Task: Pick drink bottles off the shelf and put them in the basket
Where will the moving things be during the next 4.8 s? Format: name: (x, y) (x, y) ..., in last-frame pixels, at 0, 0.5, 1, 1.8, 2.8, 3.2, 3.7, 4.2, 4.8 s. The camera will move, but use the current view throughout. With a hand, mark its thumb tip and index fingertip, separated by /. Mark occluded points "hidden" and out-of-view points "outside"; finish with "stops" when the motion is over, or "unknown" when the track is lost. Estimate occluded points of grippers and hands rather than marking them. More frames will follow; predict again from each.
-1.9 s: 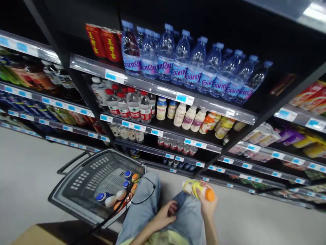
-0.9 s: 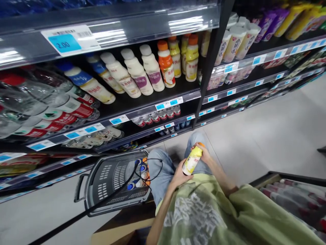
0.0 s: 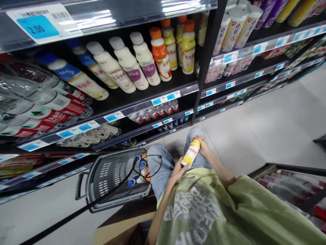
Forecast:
yellow drink bottle with orange cap: (192, 152) (191, 152) (191, 152) (191, 151) (191, 151) (189, 150) (186, 155) (176, 155) (122, 156)
left hand: (189, 164)/(188, 159) (191, 167)/(186, 157) (191, 168)/(186, 157) (190, 166)/(185, 154) (181, 155)/(188, 159) (176, 153)/(186, 161) (178, 157)/(179, 154) (178, 154)/(176, 153) (124, 153)/(120, 149)
right hand: (194, 137)/(196, 137) (195, 136)/(196, 137) (195, 137)/(196, 137) (195, 137)/(197, 137) (196, 137)/(197, 136) (194, 138)/(193, 136) (182, 152)/(186, 141) (172, 158)/(173, 144) (193, 144)/(194, 141)

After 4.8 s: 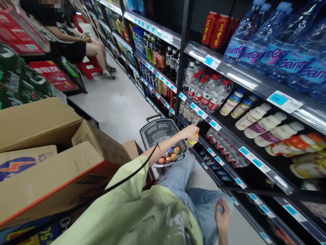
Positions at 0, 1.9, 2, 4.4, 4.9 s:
yellow drink bottle with orange cap: (193, 139) (165, 145) (165, 145) hidden (166, 145)
yellow drink bottle with orange cap: (309, 169) hidden hidden (289, 168) (241, 189)
left hand: (196, 140)/(196, 136) (170, 148)/(168, 145) (170, 148)/(168, 145) unknown
right hand: (218, 203)/(219, 202) (218, 199)/(218, 201) (218, 198)/(218, 200) (283, 162)/(283, 160) unknown

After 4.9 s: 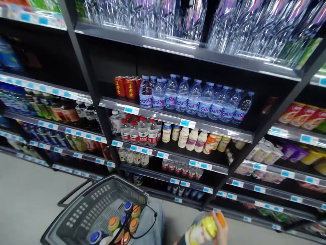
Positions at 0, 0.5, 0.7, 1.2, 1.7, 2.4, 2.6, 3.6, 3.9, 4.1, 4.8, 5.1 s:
yellow drink bottle with orange cap: (211, 201) outside (197, 244) outside (201, 244) outside outside outside outside outside outside outside

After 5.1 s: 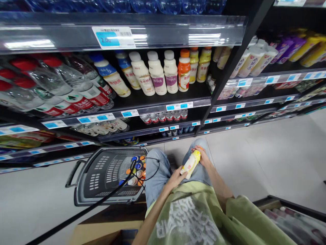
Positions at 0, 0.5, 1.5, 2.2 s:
yellow drink bottle with orange cap: (191, 163) (189, 163) (182, 165) (184, 172)
left hand: (187, 172)/(187, 169) (186, 166)/(185, 171) (177, 161)/(188, 173) (173, 160)/(174, 158)
right hand: (194, 147)/(196, 147) (193, 147)/(194, 147) (184, 162)/(181, 150) (177, 174)/(181, 160)

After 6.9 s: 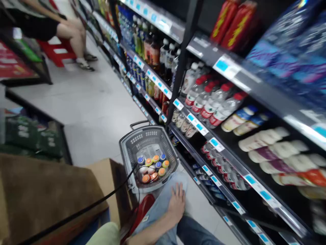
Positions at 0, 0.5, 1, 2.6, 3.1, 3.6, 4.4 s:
left hand: (183, 204)/(188, 192) (184, 200)/(188, 192) (185, 186)/(186, 180) (186, 181)/(184, 172) (185, 180)/(184, 171) (211, 207)/(214, 197) (257, 147)/(247, 130)

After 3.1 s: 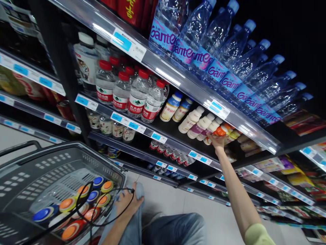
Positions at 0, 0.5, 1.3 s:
left hand: (139, 195)/(135, 186) (170, 203)/(171, 192) (193, 129)/(182, 118)

